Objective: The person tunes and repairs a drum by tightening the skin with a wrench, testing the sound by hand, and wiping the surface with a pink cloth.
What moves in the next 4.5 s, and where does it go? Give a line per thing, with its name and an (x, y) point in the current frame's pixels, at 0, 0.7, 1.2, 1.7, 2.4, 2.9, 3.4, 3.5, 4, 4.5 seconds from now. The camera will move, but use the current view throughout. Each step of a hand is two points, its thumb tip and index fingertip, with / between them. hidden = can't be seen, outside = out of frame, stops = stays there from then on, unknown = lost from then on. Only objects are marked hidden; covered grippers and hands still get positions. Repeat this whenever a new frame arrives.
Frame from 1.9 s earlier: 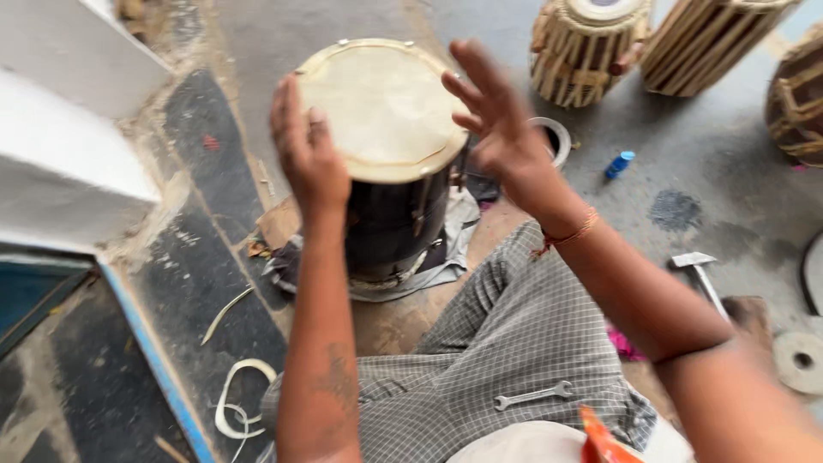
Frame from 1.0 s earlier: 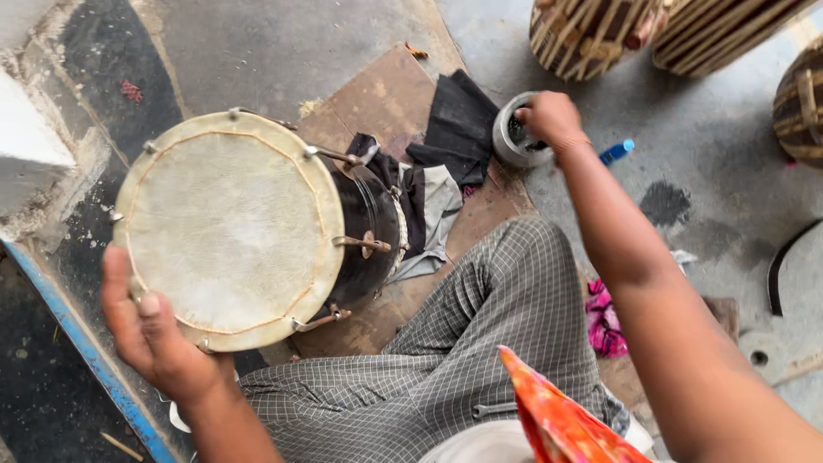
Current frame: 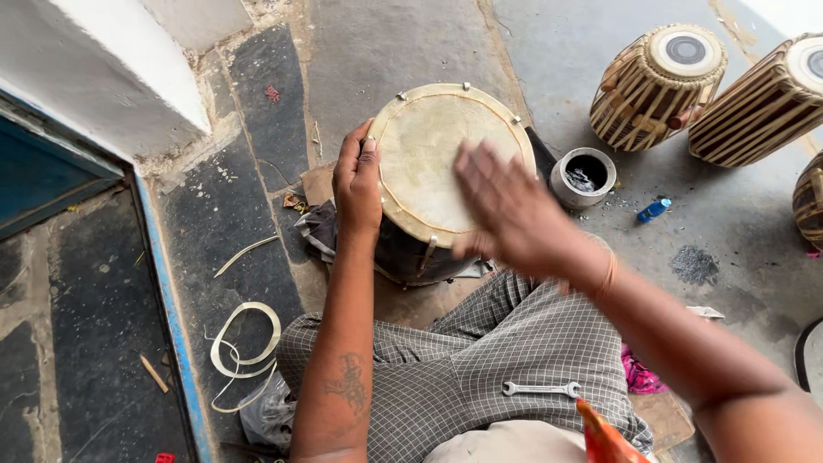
black barrel drum with cream skin heads: (444, 180) (454, 182) (464, 171) (425, 180) (433, 173) (453, 172) (468, 183) (459, 179) (426, 186) (377, 213)
left hand: (373, 135)/(379, 115) (383, 135)/(391, 116) (385, 134)/(391, 118) (344, 117)/(348, 108) (349, 125)/(355, 113) (371, 134)/(378, 122) (386, 137)/(392, 121) (380, 138)/(386, 123) (340, 156)/(342, 143) (278, 199)/(280, 190)
right hand: (450, 245)/(450, 156) (459, 253)/(470, 162) (442, 280)/(440, 192) (497, 244)/(486, 166) (453, 249)/(425, 167) (447, 265)/(415, 174) (436, 208)/(422, 129) (464, 173)/(471, 92) (568, 116)/(565, 101) (577, 184)/(580, 182)

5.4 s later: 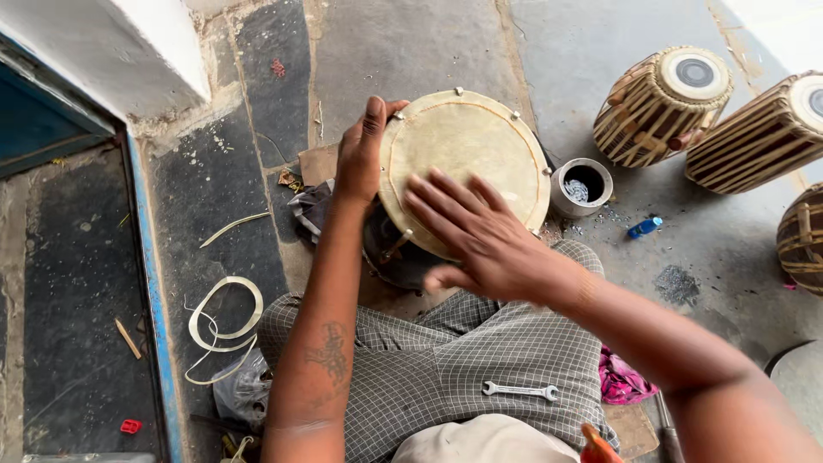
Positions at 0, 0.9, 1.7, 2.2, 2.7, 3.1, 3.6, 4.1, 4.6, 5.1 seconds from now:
black barrel drum with cream skin heads: (453, 186) (472, 189) (469, 189) (477, 196) (407, 181) (414, 164) (446, 164) (448, 163) (416, 154) (414, 154)
left hand: (369, 103)/(407, 107) (386, 113)/(422, 109) (369, 110)/(415, 103) (356, 115)/(428, 110) (276, 92)/(338, 100) (294, 110)/(304, 90) (380, 71)/(399, 70) (383, 68)/(397, 71) (341, 36)/(368, 54) (333, 37)/(361, 53)
right hand: (430, 287)/(413, 193) (437, 304)/(415, 199) (475, 198)/(489, 110) (483, 188)/(501, 92) (440, 157)/(466, 92) (472, 116)/(457, 83) (416, 159)/(417, 73) (433, 136)/(436, 59) (490, 184)/(508, 85) (558, 129)/(533, 73)

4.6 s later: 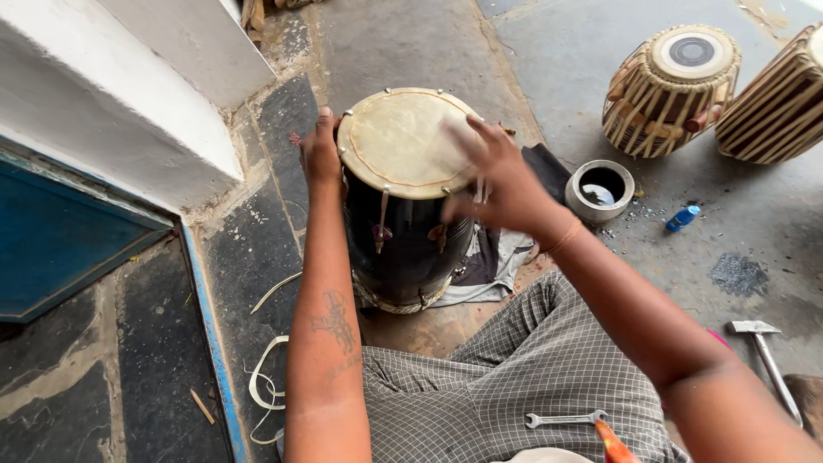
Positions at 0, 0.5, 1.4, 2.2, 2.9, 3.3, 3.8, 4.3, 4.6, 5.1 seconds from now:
black barrel drum with cream skin heads: (409, 193) (406, 193) (415, 190) (447, 198) (446, 188) (450, 192) (440, 190) stops
left hand: (321, 110)/(348, 118) (313, 113)/(342, 119) (328, 112)/(352, 118) (379, 130)/(395, 130) (376, 117)/(395, 116) (389, 117)/(406, 112) (372, 115)/(390, 114) (362, 119)/(381, 118) (374, 124)/(389, 119) (362, 119)/(380, 119)
right hand: (461, 206)/(457, 118) (511, 145)/(482, 102) (448, 202)/(427, 158) (400, 176)/(394, 93) (443, 221)/(429, 136) (442, 165)/(438, 80) (444, 188)/(440, 107) (440, 219)/(438, 132) (406, 186)/(404, 108) (435, 189)/(441, 111)

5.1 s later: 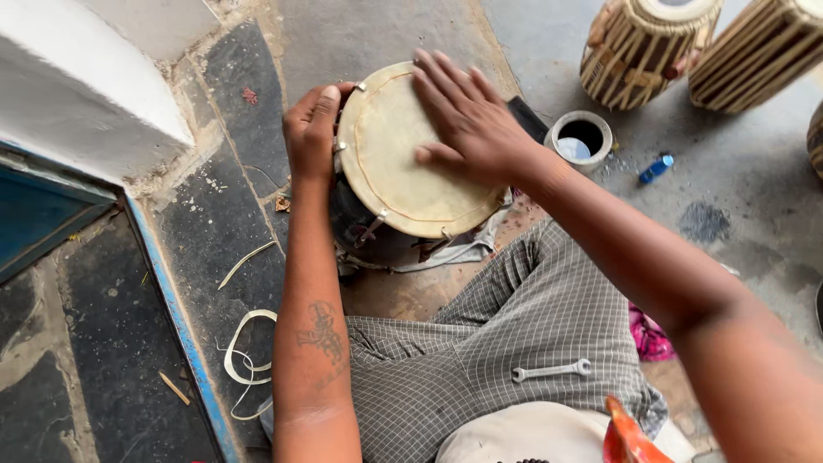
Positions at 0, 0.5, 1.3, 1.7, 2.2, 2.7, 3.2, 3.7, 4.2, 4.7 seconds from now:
black barrel drum with cream skin heads: (419, 165) (418, 168) (398, 167) (393, 166) (391, 166) (395, 167) (399, 170) (427, 173) (440, 180) (426, 164)
left hand: (330, 90)/(351, 90) (324, 93)/(346, 91) (298, 88)/(321, 86) (290, 83)/(312, 83) (286, 78)/(313, 81) (296, 74)/(320, 75) (305, 82)/(326, 83) (337, 94)/(353, 92) (351, 98)/(366, 98) (396, 136)/(397, 134)
right hand: (416, 169)/(419, 79) (435, 172)/(438, 84) (484, 214)/(497, 95) (457, 191)/(446, 110) (480, 124)/(463, 76) (431, 188)/(435, 90) (445, 219)/(447, 114) (407, 193)/(391, 109) (426, 179)/(426, 95) (594, 150)/(579, 150)

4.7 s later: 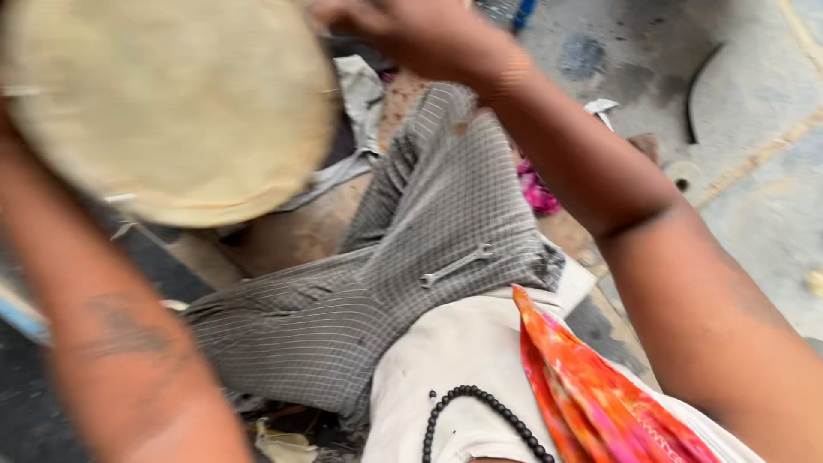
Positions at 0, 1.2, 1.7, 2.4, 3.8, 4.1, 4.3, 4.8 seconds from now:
black barrel drum with cream skin heads: (174, 103) (126, 237) (126, 237) (126, 237) hidden (127, 104) (124, 91) (129, 105)
pink cloth: (538, 189) (552, 128) (336, 250) (293, 235) (155, 126) outside (145, 134) (35, 27)
left hand: (164, 68)/(169, 65) (149, 189)/(95, 162) (320, 262)/(331, 247) (280, 262)/(289, 251) unknown
right hand: (387, 11)/(381, 15) (618, 118)/(614, 109) (396, 127)/(394, 115) (331, 220)/(320, 205) (206, 163)/(166, 116) (112, 34)/(96, 35) (151, 111)/(114, 107) (123, 56)/(96, 52)

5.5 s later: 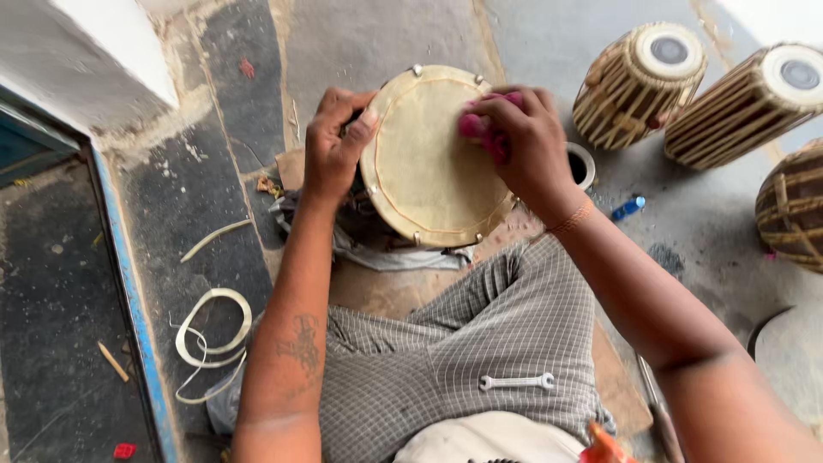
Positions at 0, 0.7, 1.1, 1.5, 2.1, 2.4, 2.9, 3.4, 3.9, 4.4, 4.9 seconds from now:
black barrel drum with cream skin heads: (437, 161) (452, 177) (441, 175) (446, 181) (442, 175) (414, 151) (352, 158) stops
pink cloth: (489, 125) (427, 131) (430, 136) (433, 137) (485, 247) (583, 137) (612, 306) (607, 326) (601, 344) (610, 348) (620, 345)
left hand: (370, 120)/(376, 105) (376, 125)/(383, 124) (364, 125)/(372, 123) (368, 128)/(372, 129) (370, 112)/(377, 118) (331, 85)/(333, 97) (247, 113)/(253, 120) (265, 167)/(195, 114) (395, 208)/(357, 127) (341, 190)/(244, 146) (394, 210)/(357, 137)
right hand: (474, 150)/(467, 136) (432, 170)/(425, 144) (432, 161)/(427, 141) (432, 176)/(426, 143) (472, 217)/(477, 203) (557, 146)/(571, 124) (615, 268)/(616, 295) (591, 328)/(595, 328) (593, 331)/(602, 316) (599, 317)/(611, 294) (527, 394)/(512, 373)

